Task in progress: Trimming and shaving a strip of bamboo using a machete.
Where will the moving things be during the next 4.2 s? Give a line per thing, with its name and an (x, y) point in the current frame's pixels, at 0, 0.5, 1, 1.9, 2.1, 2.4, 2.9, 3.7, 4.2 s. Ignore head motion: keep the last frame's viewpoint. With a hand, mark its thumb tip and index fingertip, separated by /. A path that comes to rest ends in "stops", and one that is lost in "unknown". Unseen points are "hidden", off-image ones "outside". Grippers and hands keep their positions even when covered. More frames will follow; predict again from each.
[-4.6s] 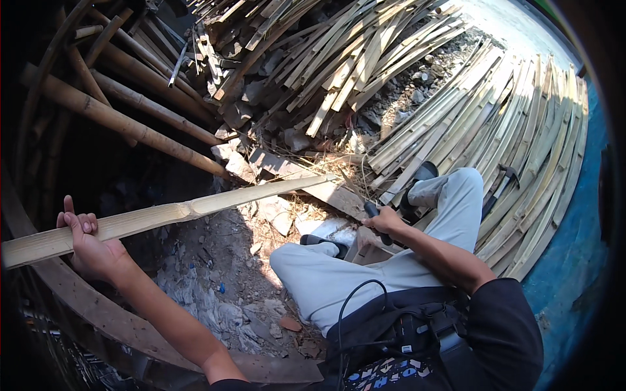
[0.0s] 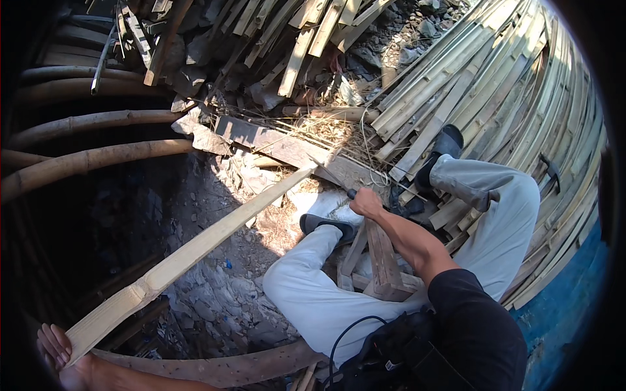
machete with black handle: (337, 182) (283, 197) (282, 198) (282, 192) (310, 173) (264, 210) (312, 181) (276, 208) (259, 227)
long pale bamboo strip: hidden (199, 241) (201, 239) (200, 241) (197, 239) (199, 234) (202, 248) (212, 256) (208, 269)
right hand: (353, 199)/(359, 198) (322, 225)/(327, 222) (311, 231)/(320, 231) (315, 226)/(320, 226) (329, 198)/(333, 200) (303, 234)/(308, 237) (336, 208)/(342, 208) (313, 237)/(320, 234) (311, 236)/(316, 235)

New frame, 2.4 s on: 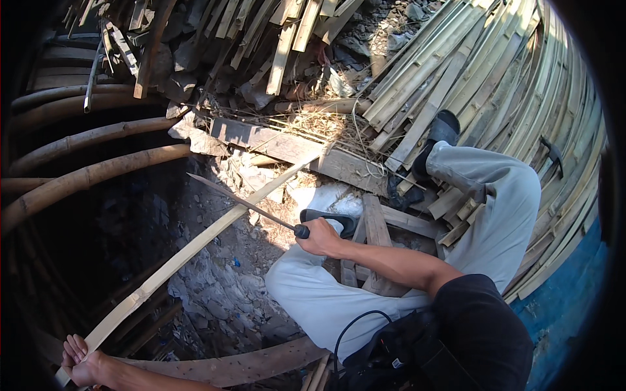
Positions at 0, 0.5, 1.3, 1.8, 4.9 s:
machete with black handle: (261, 212) (308, 177) (273, 209) (258, 228) (306, 179)
long pale bamboo strip: (201, 241) (206, 254) (215, 262) (212, 274) (219, 251)
left hand: (64, 346)/(73, 358) (80, 353)/(88, 365) (104, 380)/(108, 384) outside (91, 379)/(86, 372)
right hand: (301, 232)/(307, 234) (334, 202)/(341, 202) (312, 234)/(319, 230) (309, 233)/(314, 231) (338, 204)/(345, 202)

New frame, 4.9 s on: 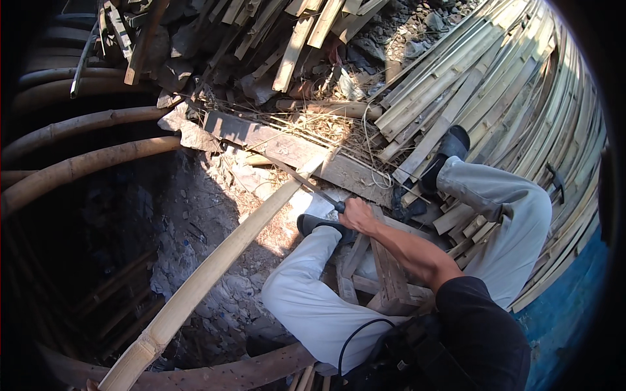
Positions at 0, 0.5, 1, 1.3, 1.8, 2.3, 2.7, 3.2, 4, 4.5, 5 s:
machete with black handle: (308, 185) (293, 203) (328, 179) (337, 181) (331, 177) (337, 175) (285, 208) (338, 180) (285, 155) (81, 354) hidden
long pale bamboo strip: (215, 264) (213, 262) (210, 261) (209, 261) (207, 265) (202, 267) (192, 276) (185, 285) outside hidden hidden
right hand: (342, 213)/(348, 212) (339, 219)/(343, 217) (352, 203)/(357, 202) (355, 203)/(359, 201) (356, 200)/(359, 198) (360, 199)/(365, 198) (327, 239)/(333, 236) (359, 206)/(363, 205) (315, 252)/(345, 225) (260, 371)/(265, 332) unknown

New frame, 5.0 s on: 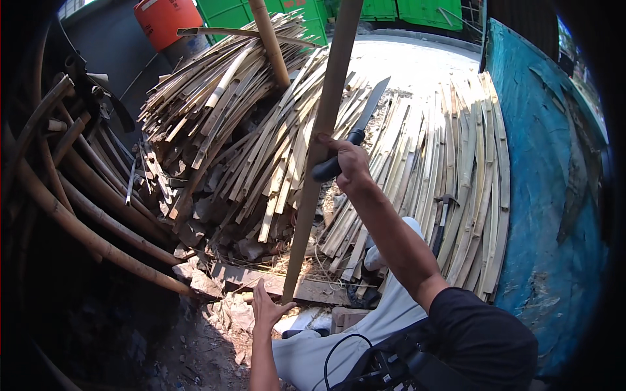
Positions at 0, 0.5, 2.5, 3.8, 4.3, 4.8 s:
machete with black handle: (362, 121) (397, 145) (351, 196) stops
long pale bamboo strip: (321, 142) (344, 183) hidden hidden hidden hidden
left hand: (293, 302)/(261, 276) (253, 306)/(246, 303) (301, 267)/(296, 269) (293, 192)/(298, 194) (300, 192)/(301, 192) (299, 193)/(298, 193)
right hand: (324, 134)/(331, 142) (378, 134)/(380, 137) (336, 197)/(336, 201) (340, 211)/(347, 212) (339, 208)/(345, 210) (340, 206)/(344, 207)

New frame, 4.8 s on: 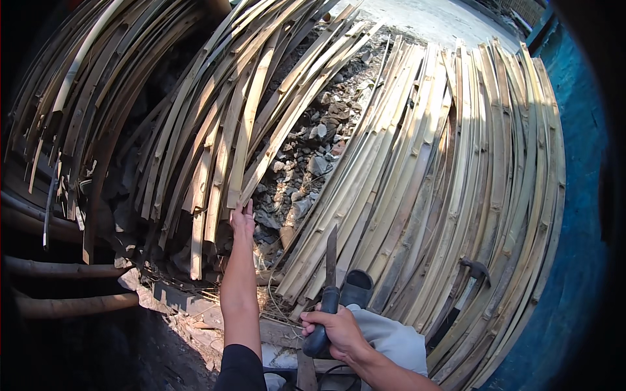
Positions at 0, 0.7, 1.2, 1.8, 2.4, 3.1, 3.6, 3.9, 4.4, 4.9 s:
machete with black handle: (331, 283) (331, 284) (333, 281) (289, 289) (282, 294) (289, 304) (288, 306) (299, 298) (300, 302) (291, 309)
rough split bamboo strip: (287, 124) (304, 122) (286, 140) (254, 305) (268, 285) (272, 286) (267, 298) (282, 278) (287, 268) (276, 274)
thin bamboo sliver: hidden hidden hidden hidden hidden hidden (238, 295) (238, 297) (123, 180) (105, 198)
left hand: (238, 199)/(238, 195) (261, 184)/(275, 189) (255, 237)/(250, 245) outside outside/(224, 382) (251, 363)/(244, 359) (238, 359)/(239, 358) (202, 351)/(202, 348) (27, 242)/(30, 235) unknown
right hand: (304, 311)/(312, 312) (304, 311)/(313, 312) (310, 295)/(309, 301) (260, 289)/(263, 294) (260, 299)/(265, 297) (264, 308)/(269, 306) (267, 313)/(271, 309) (272, 307)/(277, 304) (271, 310)/(274, 309) (261, 310)/(266, 313)

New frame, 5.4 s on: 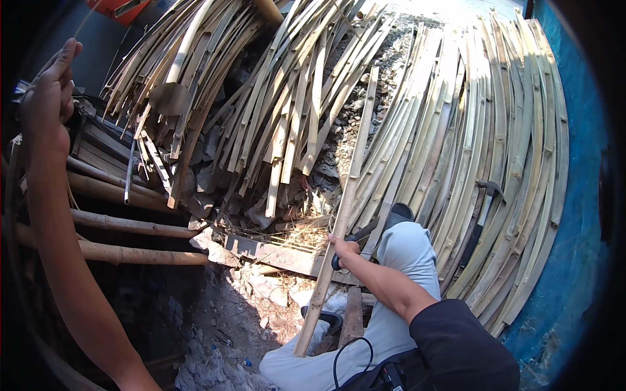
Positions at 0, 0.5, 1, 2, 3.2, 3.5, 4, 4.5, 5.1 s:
machete with black handle: (353, 238) (337, 234) (341, 231) (323, 235) (347, 205) (356, 203) (336, 212) (327, 237) (326, 241)
rough split bamboo strip: (344, 210) (329, 215) (335, 214) (316, 223) (286, 197) (233, 241) (198, 280) (171, 312) (169, 333)
thin bamboo sliver: (93, 12) (190, 32) (273, 70) hidden hidden hidden hidden hidden hidden
left hand: (81, 49)/(81, 55) (144, 95)/(150, 96) (225, 167)/(228, 164) (290, 305)/(288, 292) (214, 256)/(227, 253) (88, 347)/(95, 350) unknown
right hand: (330, 233)/(347, 246) (314, 229)/(325, 234) (319, 227)/(326, 235) (303, 218)/(307, 224) (325, 198)/(324, 204) (335, 205)/(334, 205) (326, 227)/(330, 229) (340, 255)/(349, 249) (344, 260)/(345, 252)

